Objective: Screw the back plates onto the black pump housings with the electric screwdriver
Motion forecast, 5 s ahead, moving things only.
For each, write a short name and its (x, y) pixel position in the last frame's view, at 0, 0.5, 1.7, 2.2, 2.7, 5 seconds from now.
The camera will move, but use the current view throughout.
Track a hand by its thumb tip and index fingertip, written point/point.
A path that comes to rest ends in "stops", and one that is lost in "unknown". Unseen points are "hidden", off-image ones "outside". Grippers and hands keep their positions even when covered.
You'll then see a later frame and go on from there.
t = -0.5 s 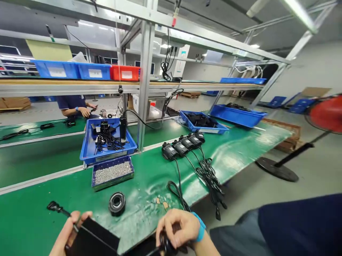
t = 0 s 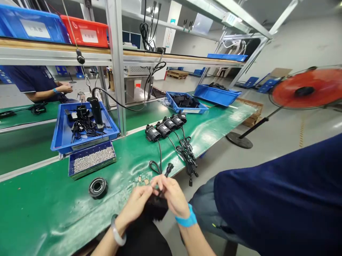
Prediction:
black power adapter with cable: (156, 204) (183, 211) (174, 199) (162, 195) (160, 202) hidden
left hand: (153, 186)/(159, 194) (172, 193)/(170, 196) (157, 179)/(158, 181) (154, 187)/(154, 189) (155, 190)/(153, 192) (55, 186)/(41, 180)

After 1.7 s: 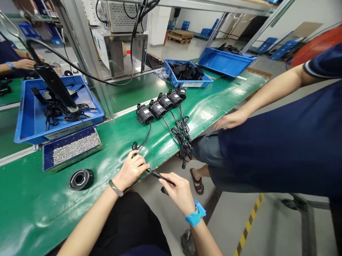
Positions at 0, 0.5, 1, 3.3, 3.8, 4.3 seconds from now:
black power adapter with cable: (165, 183) (153, 180) (152, 185) hidden hidden hidden
left hand: (148, 166)/(149, 167) (145, 173)/(145, 174) (146, 175)/(145, 176) (27, 185)/(1, 184) outside unknown
right hand: (161, 177)/(158, 176) (156, 181)/(152, 181) (147, 177)/(149, 180) unknown

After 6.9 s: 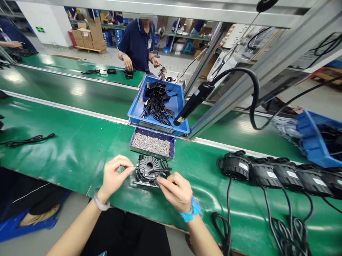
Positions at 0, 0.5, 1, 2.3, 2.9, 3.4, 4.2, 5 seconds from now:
black pump housing with cord: (148, 171) (148, 171) (148, 171) (148, 171) (148, 171) (148, 171) (148, 171) (146, 180)
left hand: (134, 166)/(133, 168) (140, 176)/(140, 177) (139, 155)/(135, 157) (143, 142)/(144, 144) (133, 160)/(131, 160) (132, 168)/(130, 169) (141, 161)/(149, 161) (147, 201)/(149, 172)
right hand: (161, 179)/(155, 179) (172, 149)/(167, 149) (156, 152)/(159, 152) (158, 150)/(157, 151) (156, 175)/(154, 175) (147, 174)/(143, 170) (162, 166)/(161, 166) (161, 169)/(157, 169)

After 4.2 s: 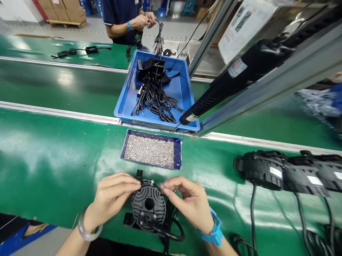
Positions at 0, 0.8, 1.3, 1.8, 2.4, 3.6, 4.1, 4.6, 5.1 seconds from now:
black pump housing with cord: (148, 206) (144, 206) (145, 203) (145, 194) (147, 187) (149, 190) (155, 187) (159, 191) (158, 189)
black electric screwdriver: (235, 77) (235, 77) (235, 77) (210, 85) hidden hidden hidden hidden hidden
left hand: (134, 187)/(145, 188) (147, 233)/(146, 203) (147, 230)/(145, 201) (149, 218)/(145, 190) (150, 209)/(147, 182) (152, 214)/(149, 185) (161, 209)/(156, 181) (163, 216)/(158, 185) (170, 209)/(158, 187)
right hand: (164, 188)/(163, 191) (163, 192)/(158, 196) (168, 205)/(155, 193) (184, 100)/(196, 81) unknown

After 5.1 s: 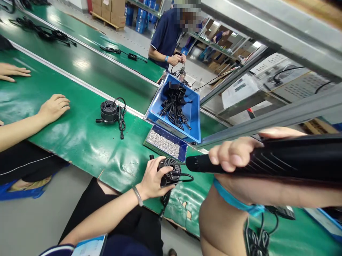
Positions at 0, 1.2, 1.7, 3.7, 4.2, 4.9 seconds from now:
black pump housing with cord: (168, 172) (171, 170) (174, 170) (208, 179) (227, 173) (224, 169)
black electric screwdriver: (262, 158) (321, 167) (300, 171) (229, 123) stops
left hand: (175, 186)/(172, 168) (177, 185)/(169, 165) (166, 179)/(176, 161) (173, 203)/(189, 207) (140, 165)/(149, 161) (117, 117)/(107, 105)
right hand: outside/(255, 134) outside/(290, 139) outside/(269, 157) (206, 175)/(215, 168) (214, 169)/(215, 165) (171, 174)/(167, 171)

